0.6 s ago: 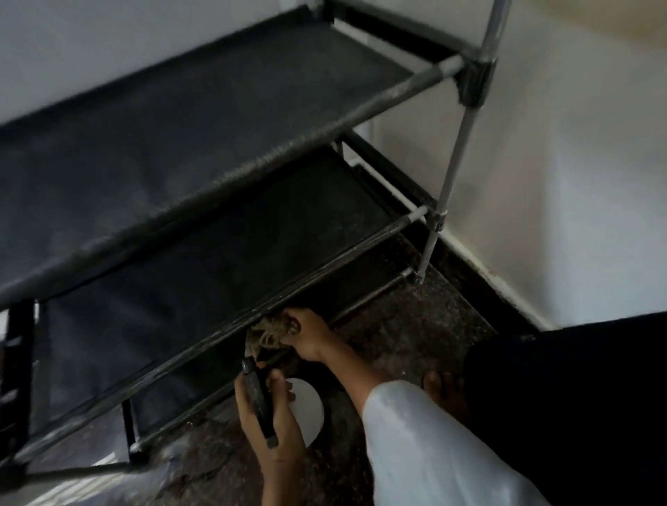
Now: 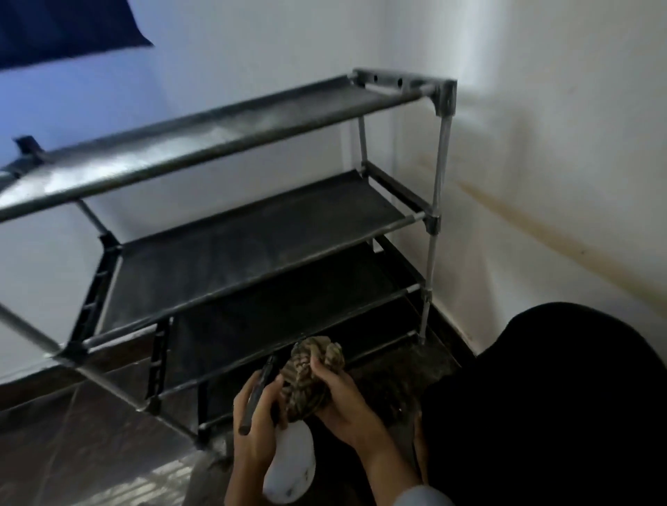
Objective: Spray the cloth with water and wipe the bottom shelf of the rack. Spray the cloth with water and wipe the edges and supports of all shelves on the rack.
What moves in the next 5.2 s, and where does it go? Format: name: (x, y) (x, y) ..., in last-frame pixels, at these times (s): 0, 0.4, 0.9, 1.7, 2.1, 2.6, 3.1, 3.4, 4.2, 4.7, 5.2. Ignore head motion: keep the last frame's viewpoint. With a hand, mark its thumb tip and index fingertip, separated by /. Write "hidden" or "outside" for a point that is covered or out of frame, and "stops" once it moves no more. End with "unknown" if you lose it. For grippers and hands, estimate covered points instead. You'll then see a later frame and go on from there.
white spray bottle with black trigger: (286, 440) (200, 468) (195, 426) (181, 456) (201, 451) (215, 451) (172, 438) outside outside outside outside
brown striped cloth: (310, 376) (279, 308) (261, 289) (272, 301) (277, 295) (289, 280) (237, 259) (146, 204) (75, 198) (49, 256) (31, 269)
left hand: (280, 377)/(291, 377) (223, 348)/(242, 377) (200, 327)/(220, 341) (207, 330)/(222, 374) (225, 330)/(228, 377) (244, 334)/(230, 378) (165, 306)/(190, 334) outside/(19, 295) outside outside outside
right hand: (307, 360)/(296, 365) (317, 257)/(260, 282) (237, 292)/(228, 286) (304, 259)/(250, 277) (309, 257)/(259, 271) (326, 247)/(274, 257) (273, 222)/(206, 236) (98, 176)/(155, 180) (91, 207)/(83, 161) (67, 256)/(46, 241) (2, 254)/(10, 269)

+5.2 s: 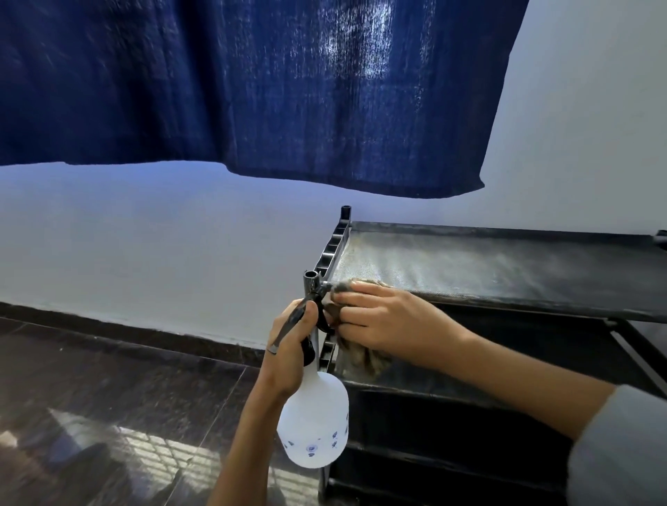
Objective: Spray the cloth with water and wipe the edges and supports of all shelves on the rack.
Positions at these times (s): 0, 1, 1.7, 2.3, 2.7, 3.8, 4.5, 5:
white spray bottle with black trigger: (312, 390) (309, 392) (310, 389) (323, 383) (335, 395) (406, 386) (395, 392) (399, 399)
brown striped cloth: (359, 336) (430, 334) (494, 339) (505, 343) (520, 342) (517, 324) (452, 309) (557, 303)
left hand: (313, 299)/(330, 317) (313, 303)/(332, 316) (313, 302)/(332, 314) (323, 297)/(341, 314) (337, 310)/(348, 305) (420, 310)/(440, 308) (418, 313)/(445, 309) (411, 315)/(439, 321)
right hand: (351, 319)/(343, 327) (424, 342)/(401, 337) (491, 328)/(468, 335) (496, 336)/(478, 329) (523, 345)/(511, 323) (524, 326)/(542, 301) (445, 313)/(466, 286) (553, 294)/(559, 286)

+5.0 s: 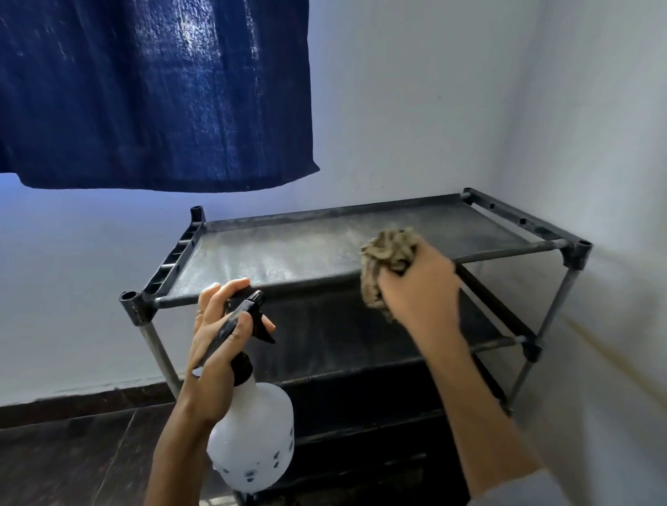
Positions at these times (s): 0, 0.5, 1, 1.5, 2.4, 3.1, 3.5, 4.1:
white spray bottle with black trigger: (248, 405) (258, 403) (264, 404) (270, 396) (293, 383) (324, 381) (403, 360) (372, 367)
brown striped cloth: (386, 267) (390, 272) (465, 254) (388, 280) (363, 287) (534, 254) (455, 271) (486, 277)
left hand: (251, 314)/(281, 313) (258, 311)/(289, 325) (268, 312)/(290, 311) (263, 309)/(292, 315) (282, 308)/(310, 312) (319, 307)/(333, 296) (377, 282)/(403, 272) (377, 295)/(351, 298)
right hand: (382, 260)/(384, 253) (398, 270)/(403, 256) (459, 248)/(467, 245) (389, 280)/(391, 266) (355, 290)/(363, 271) (530, 243)/(536, 240) (450, 267)/(457, 250) (479, 276)/(487, 255)

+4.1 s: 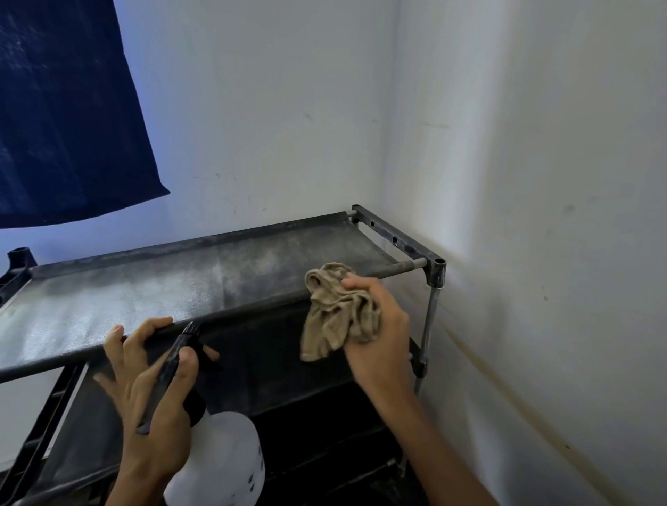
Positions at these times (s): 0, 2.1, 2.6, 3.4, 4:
white spray bottle with black trigger: (208, 436) hidden outside outside outside
brown striped cloth: (338, 311) (313, 305) (180, 402) (139, 458) (178, 419)
right hand: (333, 309)/(336, 288) (308, 295)/(310, 288) (179, 368)/(153, 360) outside/(111, 486) (150, 498)/(142, 441)

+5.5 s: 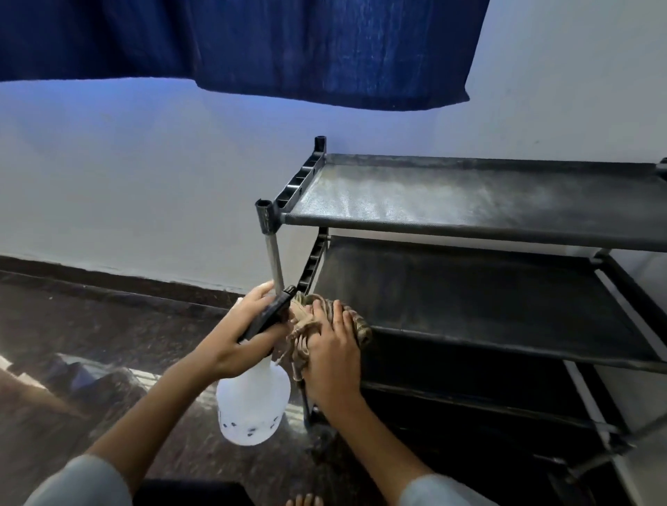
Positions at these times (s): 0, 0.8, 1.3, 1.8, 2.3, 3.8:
white spray bottle with black trigger: (255, 381) (256, 369) (255, 371) (260, 370) (261, 369) (349, 378)
brown striped cloth: (318, 326) (325, 341) (402, 354) (389, 354) (325, 342) (554, 381)
left hand: (292, 326)/(296, 322) (297, 303)/(289, 311) (291, 298)/(294, 314) (294, 295)/(296, 312) (293, 297)/(294, 312) (384, 315)/(381, 321)
right hand: (293, 364)/(303, 332) (338, 355)/(308, 332) (411, 354)/(380, 339) (397, 352)/(370, 335) (331, 327)/(305, 315) (546, 375)/(525, 354)

